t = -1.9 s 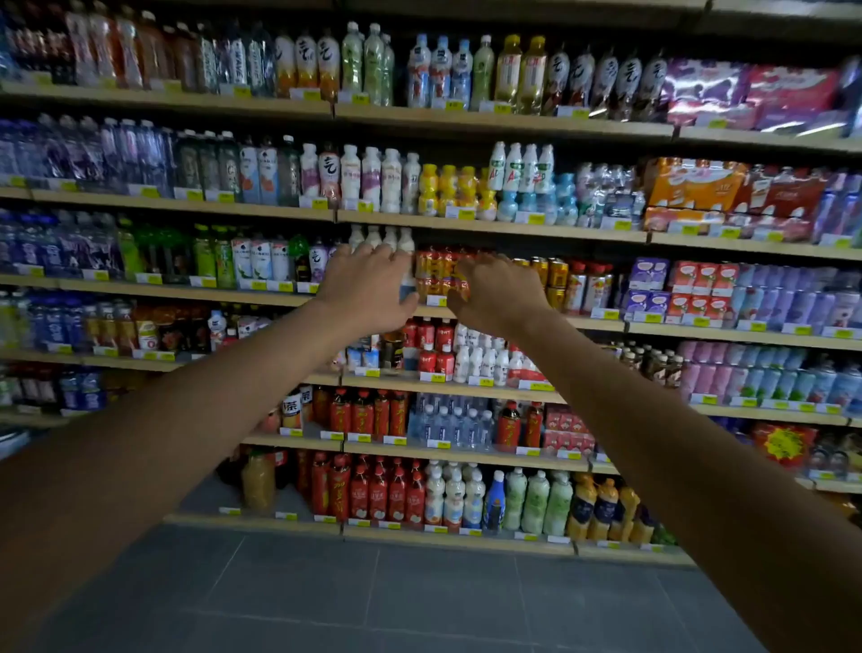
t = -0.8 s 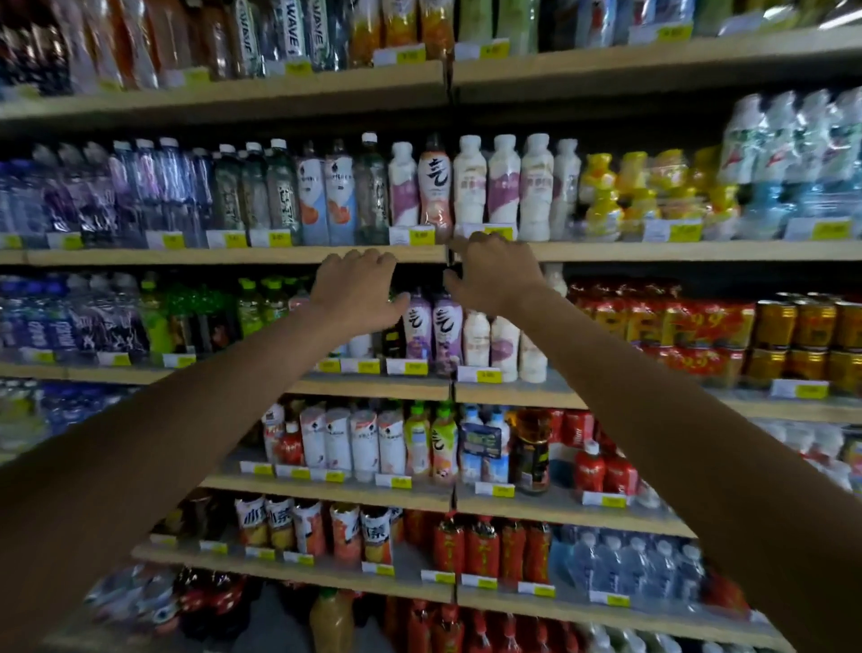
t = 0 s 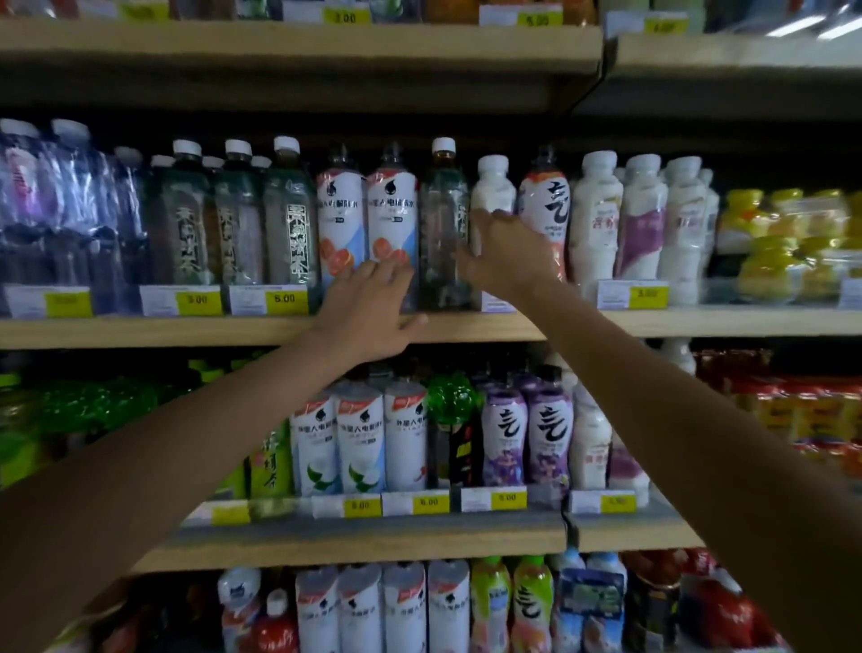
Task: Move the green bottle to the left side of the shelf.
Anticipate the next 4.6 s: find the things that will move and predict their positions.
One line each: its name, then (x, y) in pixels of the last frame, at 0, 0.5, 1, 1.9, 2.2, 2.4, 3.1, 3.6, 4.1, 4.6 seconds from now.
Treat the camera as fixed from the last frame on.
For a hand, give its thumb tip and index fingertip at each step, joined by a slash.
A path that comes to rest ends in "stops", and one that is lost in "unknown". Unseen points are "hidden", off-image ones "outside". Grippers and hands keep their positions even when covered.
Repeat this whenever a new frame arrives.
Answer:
tea bottle with dark green label and white cap: (443, 226) (443, 226) (431, 218) (421, 201) (275, 222) (180, 231) (109, 185) (119, 218) (128, 222) (135, 223)
left hand: (426, 314)/(409, 259) (392, 312)/(376, 272) (391, 314)/(377, 274) (292, 321)/(286, 274) (181, 325)/(154, 284) (102, 315)/(94, 271) (105, 322)/(81, 283) stops
right hand: (459, 241)/(476, 222) (421, 208)/(461, 158) (403, 207)/(448, 152) (386, 228)/(437, 175) (240, 207)/(290, 179) (134, 213)/(194, 188) (60, 172)/(132, 146) (69, 204)/(133, 172) (83, 204)/(133, 192) (97, 205)/(143, 182)

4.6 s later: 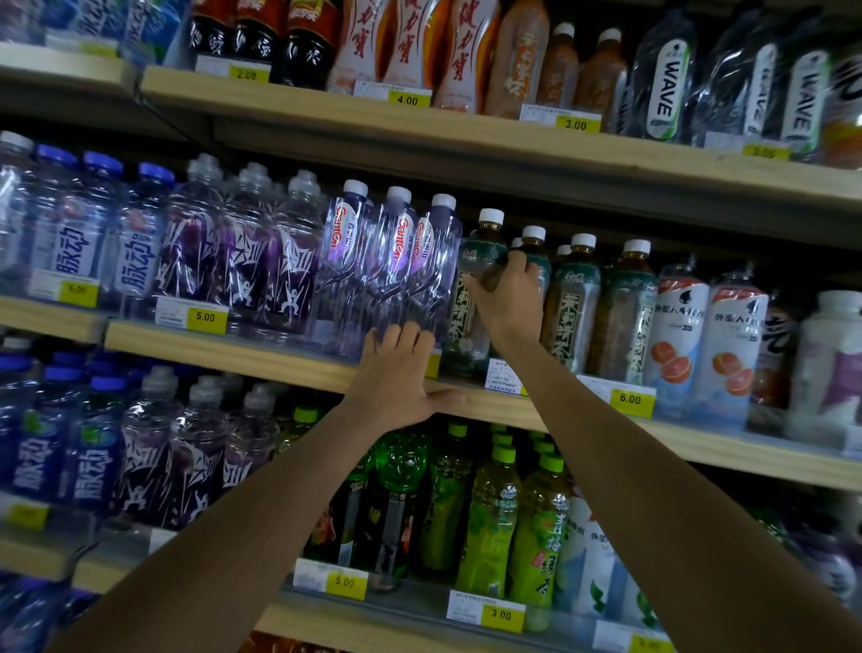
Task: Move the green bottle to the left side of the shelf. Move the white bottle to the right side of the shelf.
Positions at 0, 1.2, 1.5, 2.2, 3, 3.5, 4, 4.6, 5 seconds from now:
white bottle with purple label: (828, 366) (828, 366) (828, 366) (834, 357) outside outside outside outside outside
left hand: (465, 392)/(426, 344) (546, 403)/(523, 365) (789, 441)/(752, 395) outside/(803, 340) outside outside outside outside outside
right hand: (467, 276)/(504, 261) (693, 413)/(702, 392) outside/(859, 434) outside outside outside outside outside outside

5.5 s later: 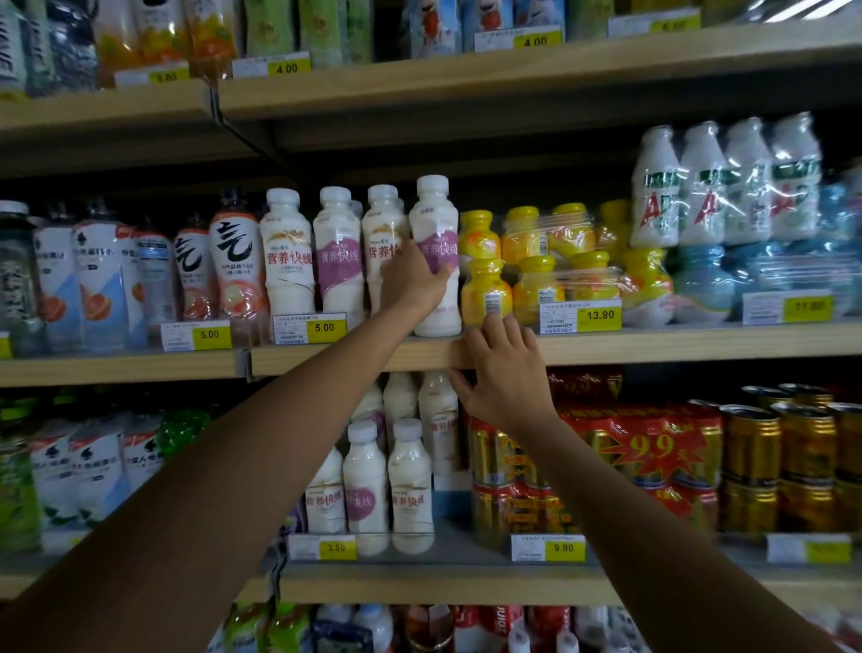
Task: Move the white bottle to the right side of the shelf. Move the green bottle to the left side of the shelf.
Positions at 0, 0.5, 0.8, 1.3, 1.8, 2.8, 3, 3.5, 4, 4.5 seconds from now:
left hand: (446, 260)/(414, 245) (434, 305)/(415, 276) (406, 394)/(388, 338) (298, 549)/(287, 494) outside/(18, 628) outside outside outside outside outside
right hand: (454, 374)/(476, 345) (458, 367)/(478, 339) (442, 406)/(461, 346) (318, 543)/(351, 508) outside/(140, 603) outside/(11, 574) outside outside outside outside

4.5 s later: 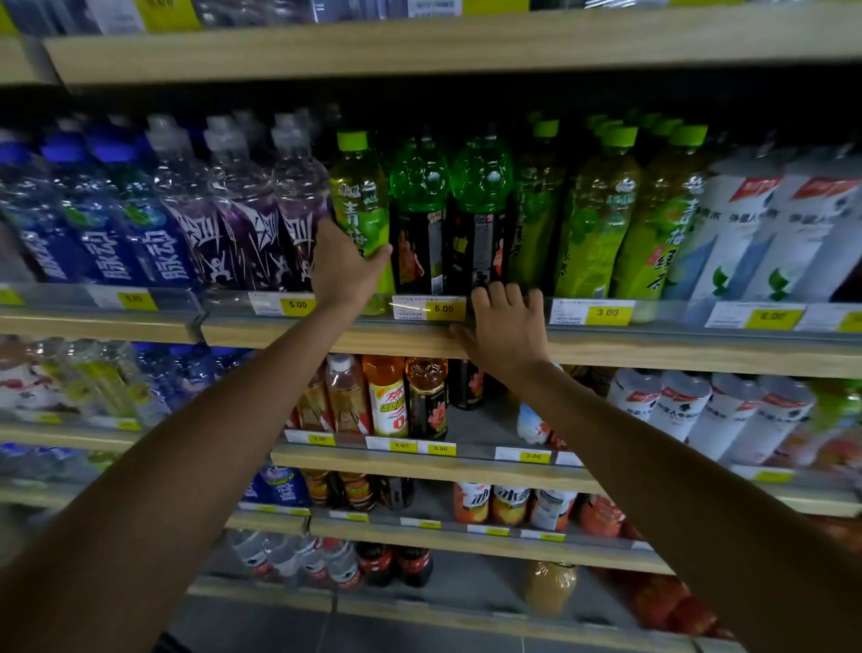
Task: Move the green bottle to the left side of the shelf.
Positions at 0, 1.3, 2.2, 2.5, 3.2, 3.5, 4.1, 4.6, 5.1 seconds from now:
light green tea bottle with lime cap: (361, 219) (549, 210) (538, 216) (538, 215) (539, 225) stops
left hand: (389, 244)/(341, 225) (577, 239)/(530, 193) (544, 254)/(513, 249) (545, 256)/(513, 253) (741, 325)/(728, 276) (818, 355)/(788, 291) (805, 353)/(786, 290) (799, 354)/(791, 290) (769, 361)/(764, 297)
right hand: (457, 324)/(483, 298) (630, 323)/(636, 299) (628, 341)/(643, 309) (630, 331)/(641, 301) (832, 352)/(824, 334) outside outside outside outside

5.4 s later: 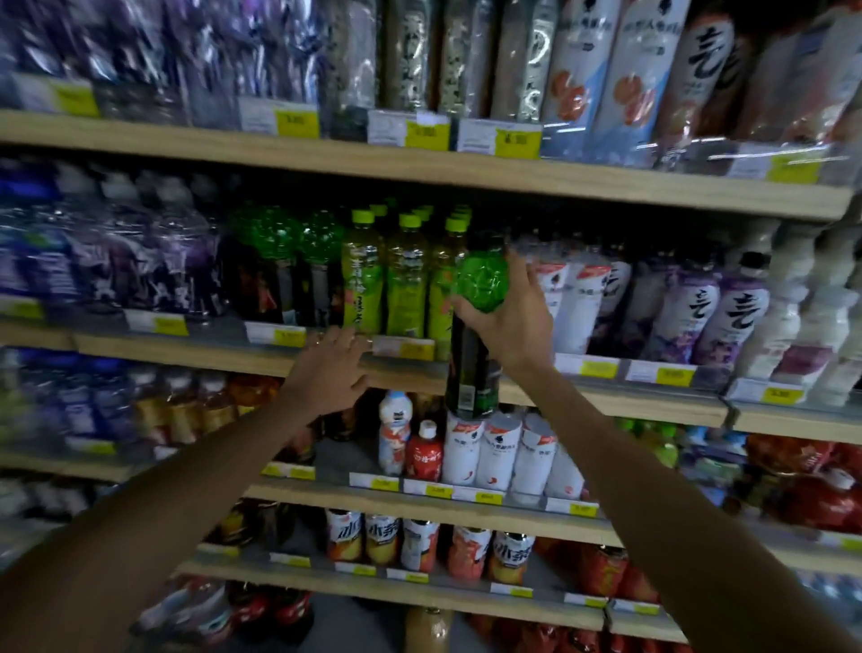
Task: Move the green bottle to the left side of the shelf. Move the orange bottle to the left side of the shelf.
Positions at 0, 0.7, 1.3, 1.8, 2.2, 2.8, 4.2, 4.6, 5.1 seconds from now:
dark green bottle with black label: (477, 326) (243, 254) (214, 260) (218, 260) (218, 258) (217, 283) (217, 283) hidden hidden
left hand: (371, 372)/(361, 335) (201, 360)/(187, 317) (201, 357)/(187, 312) (201, 357)/(187, 312) (199, 356)/(187, 312) (199, 355)/(186, 310) (366, 514)/(358, 475) (473, 540)/(464, 503) (677, 572)/(651, 529)
right hand: (452, 294)/(504, 246) (204, 226)/(274, 192) (170, 248)/(229, 206) (175, 247)/(223, 213) (182, 244)/(228, 221) (210, 282)/(229, 268) (397, 497)/(413, 480) (515, 532)/(529, 518) (720, 573)/(727, 566)

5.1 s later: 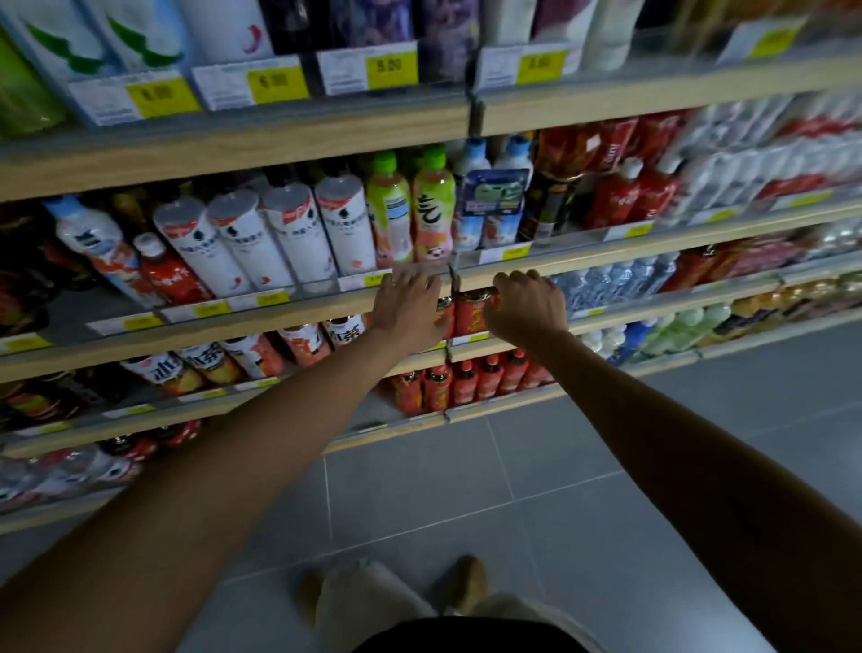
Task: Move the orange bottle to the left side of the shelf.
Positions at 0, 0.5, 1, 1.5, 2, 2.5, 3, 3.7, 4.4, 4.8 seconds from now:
orange drink bottle with black label and cap: (552, 186) (552, 186) (552, 186) (563, 182) (577, 177) (599, 191) (540, 248) (184, 304) (44, 293) (36, 302)
left hand: (450, 311)/(432, 277) (526, 279)/(519, 234) (520, 275)/(516, 237) (524, 270)/(510, 245) (524, 264)/(513, 241) (520, 272)/(512, 239) (438, 319)/(428, 280) (123, 377)/(97, 344) (74, 377)/(53, 359) (74, 361)/(52, 351)
right hand: (489, 300)/(503, 290) (561, 252)/(576, 242) (546, 196)/(584, 171) (542, 188)/(578, 163) (552, 195)/(584, 168) (565, 212)/(598, 186) (520, 269)/(544, 235) (158, 326)/(206, 284) (19, 305)/(62, 265) (8, 320)/(57, 270)

